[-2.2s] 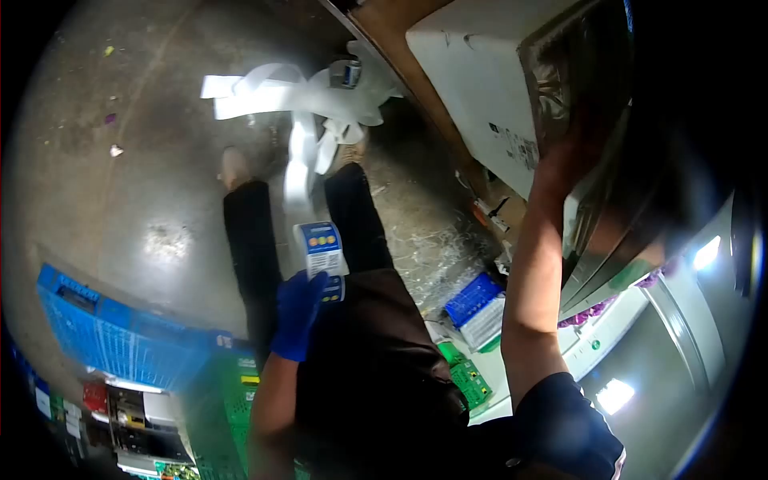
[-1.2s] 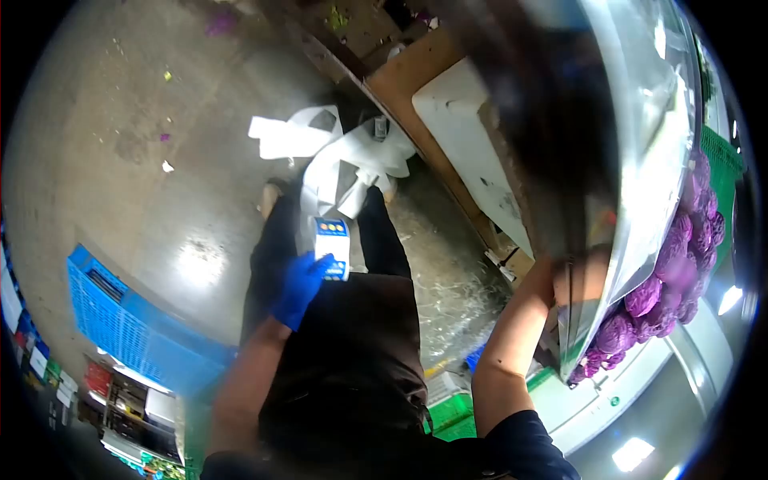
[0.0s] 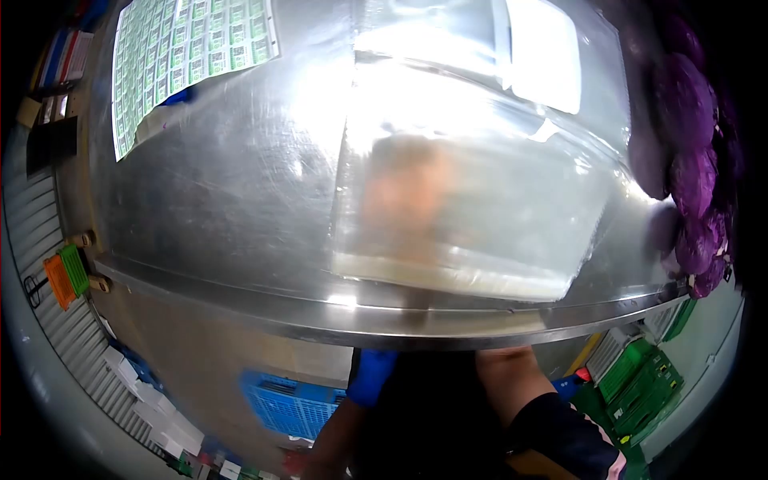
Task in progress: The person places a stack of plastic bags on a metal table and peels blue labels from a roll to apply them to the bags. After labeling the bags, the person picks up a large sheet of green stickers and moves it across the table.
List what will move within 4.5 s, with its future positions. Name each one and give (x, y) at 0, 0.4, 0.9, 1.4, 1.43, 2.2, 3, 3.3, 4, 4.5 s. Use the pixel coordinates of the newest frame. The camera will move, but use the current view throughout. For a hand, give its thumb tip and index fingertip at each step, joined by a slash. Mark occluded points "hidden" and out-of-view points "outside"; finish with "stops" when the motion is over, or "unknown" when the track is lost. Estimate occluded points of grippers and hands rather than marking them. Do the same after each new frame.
strip of blue labels: (383, 343) (366, 350) (291, 399) (266, 418) (271, 422) (475, 451) (468, 422) (481, 354) (502, 351) (444, 404)
stack of clear plastic bags: hidden hidden (456, 381) (515, 313) (522, 300) (497, 219) stops
blue label: hidden hidden hidden hidden hidden (506, 473) (597, 215) (571, 211) hidden hidden
blue label: hidden hidden hidden hidden hidden hidden hidden (507, 341) (524, 319) (552, 345)
left hand: (397, 341)/(390, 324) (366, 368)/(371, 360) (295, 418)/(294, 396) (278, 443)/(273, 413) (287, 448)/(281, 418) (446, 475)/(466, 454) (443, 437)/(439, 406) (454, 359)/(453, 339) (469, 381)/(462, 333) (435, 408)/(429, 382)
right hand: (507, 269)/(504, 256) (514, 270)/(511, 257) (508, 401)/(507, 390) (582, 369)/(578, 341) (588, 362)/(582, 333) (540, 474)/(563, 434) (586, 203)/(598, 136) (580, 287)/(627, 204) (642, 260)/(617, 229) (601, 300)/(593, 275)

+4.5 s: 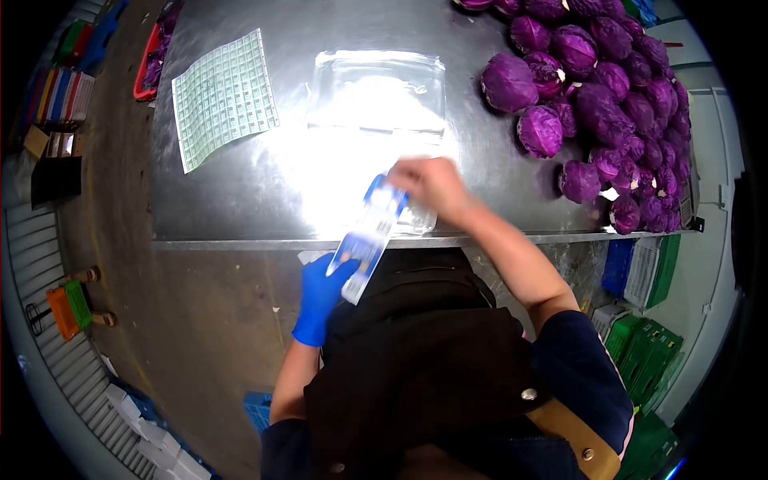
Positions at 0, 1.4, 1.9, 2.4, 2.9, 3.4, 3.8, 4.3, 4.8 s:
strip of blue labels: (359, 266) (368, 252) (384, 242) (387, 234) (370, 250) (388, 242) (400, 253) (369, 236) (377, 253)
blue label: hidden (371, 238) (378, 166) hidden hidden hidden hidden hidden hidden
blue label: hidden hidden (392, 232) (394, 219) (373, 240) (380, 162) (380, 162) hidden hidden
blue label: hidden hidden hidden hidden hidden (401, 229) (415, 246) (374, 225) (386, 158)
left hand: (351, 262)/(350, 255) (352, 248)/(350, 240) (371, 248)/(367, 238) (374, 240)/(370, 212) (361, 237)/(358, 241) (371, 252)/(368, 213) (379, 257)/(381, 241) (362, 238)/(358, 216) (358, 261)/(359, 244)
right hand: (390, 181)/(392, 178) (382, 212)/(385, 206) (405, 194)/(400, 163) (467, 94)/(462, 96) (385, 218)/(386, 212) (393, 175)/(396, 140) (414, 176)/(414, 171) (388, 222)/(379, 206) (387, 161)/(395, 142)

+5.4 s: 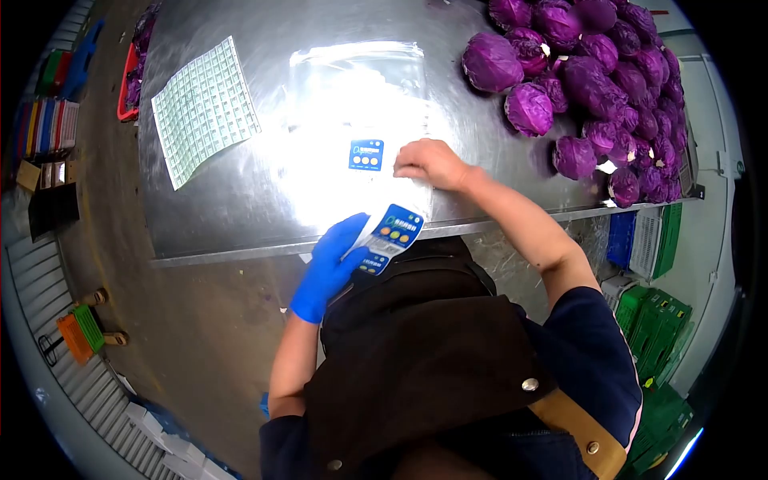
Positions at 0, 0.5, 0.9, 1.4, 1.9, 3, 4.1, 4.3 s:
strip of blue labels: (386, 242) (370, 237) (367, 241) (366, 239) (361, 262) (363, 227) (374, 235) (378, 238)
blue label: (395, 232) (371, 228) (368, 234) (367, 229) (374, 205) hidden hidden hidden
blue label: hidden hidden hidden hidden hidden (365, 215) (371, 162) hidden
left hand: (361, 249)/(359, 220) (352, 254)/(353, 231) (348, 266)/(353, 248) (348, 261)/(353, 246) (350, 253)/(346, 249) (352, 239)/(352, 227) (364, 244)/(358, 230) (367, 248)/(362, 230)
right hand: (402, 175)/(401, 169) (383, 185)/(388, 171) (414, 111)/(431, 83) (394, 192)/(381, 173) (381, 185)/(388, 180) (384, 161)/(381, 158) (402, 190)/(403, 175) (398, 157)/(405, 161)

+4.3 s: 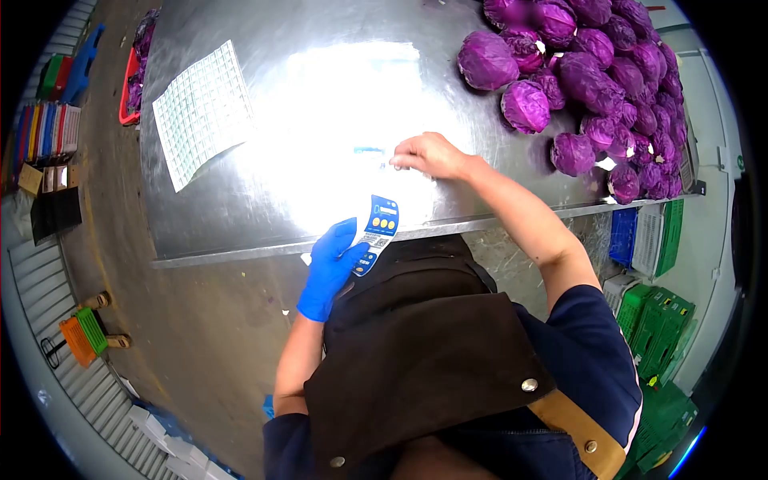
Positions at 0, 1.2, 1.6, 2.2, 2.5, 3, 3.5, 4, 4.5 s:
strip of blue labels: (376, 236) (374, 259) (360, 241) (361, 256) (353, 254) (351, 233) (358, 238) (360, 249) (343, 246)
blue label: (380, 222) (364, 165) hidden hidden hidden hidden hidden hidden hidden
blue label: hidden (378, 251) (362, 227) (363, 247) (365, 167) (367, 167) hidden hidden hidden
blue label: hidden hidden hidden hidden (356, 236) (354, 220) (360, 224) (360, 244) (367, 165)
left hand: (365, 246)/(359, 228) (351, 266)/(355, 250) (342, 249)/(347, 238) (344, 242)/(341, 244) (338, 266)/(340, 260) (339, 248)/(341, 242) (343, 255)/(346, 245) (344, 234)/(340, 242) (336, 258)/(330, 237)
right hand: (395, 155)/(402, 160) (391, 191)/(382, 153) (429, 101)/(425, 109) (369, 221)/(372, 209) (367, 175)/(363, 148) (402, 186)/(407, 175) (443, 85)/(436, 98) (363, 228)/(369, 217) (384, 182)/(380, 145)

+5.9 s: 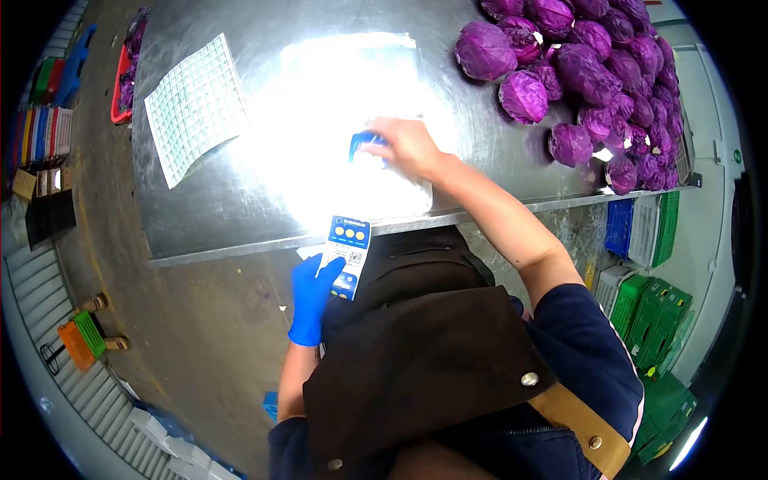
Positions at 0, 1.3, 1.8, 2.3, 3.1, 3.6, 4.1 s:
strip of blue labels: (344, 257) (379, 212) (378, 212) (377, 209) (329, 221) (354, 224) (353, 248)
blue label: (348, 240) (385, 196) (383, 197) (381, 194) (328, 216) (355, 218) (368, 192)
left hand: (340, 261)/(340, 256) (371, 217)/(359, 182) (371, 217)/(359, 183) (370, 217)/(356, 183) (330, 242)/(330, 229) (349, 243)/(351, 230) (347, 237)/(346, 237)
right hand: (368, 148)/(365, 133) (408, 75)/(416, 63) (384, 82)/(384, 56) (392, 56)/(400, 55) (404, 174)/(401, 160) (365, 170)/(363, 152) (371, 173)/(378, 164)

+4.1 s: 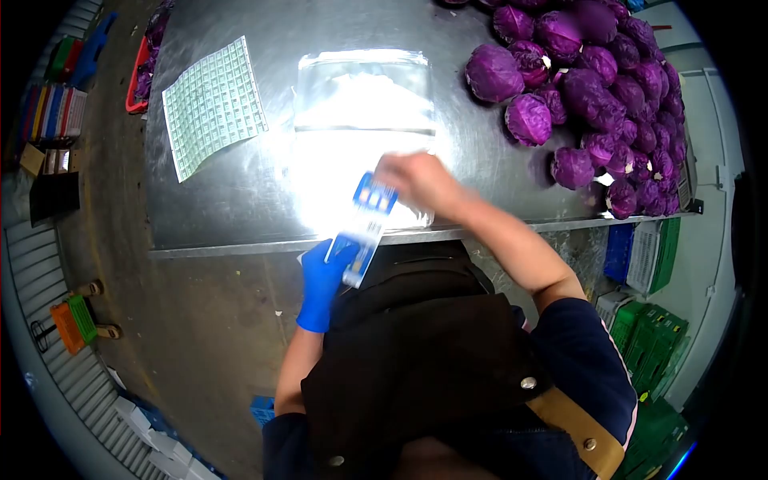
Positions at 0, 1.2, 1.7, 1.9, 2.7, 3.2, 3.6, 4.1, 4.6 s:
strip of blue labels: (354, 256) (368, 246) (347, 260) (340, 249) (364, 243) (357, 250) (339, 246) (355, 238) (356, 240)
blue label: hidden (371, 237) (385, 153) (371, 167) hidden hidden hidden hidden hidden
blue label: hidden hidden (351, 240) (343, 232) (367, 232) (394, 164) (372, 174) hidden hidden
blue label: hidden hidden hidden hidden hidden (363, 230) (342, 229) (357, 226) (357, 235)
left hand: (349, 245)/(348, 244) (356, 258)/(356, 243) (342, 266)/(344, 259) (336, 262)/(337, 252) (353, 258)/(353, 244) (347, 264)/(347, 259) (332, 257)/(333, 248) (342, 256)/(342, 245) (338, 232)/(338, 227)
right hand: (378, 183)/(384, 176) (376, 224)/(370, 212) (384, 151)/(391, 141) (376, 180)/(372, 147) (378, 205)/(375, 198) (390, 155)/(399, 151) (403, 199)/(396, 164) (458, 90)/(448, 98) (362, 232)/(359, 220)

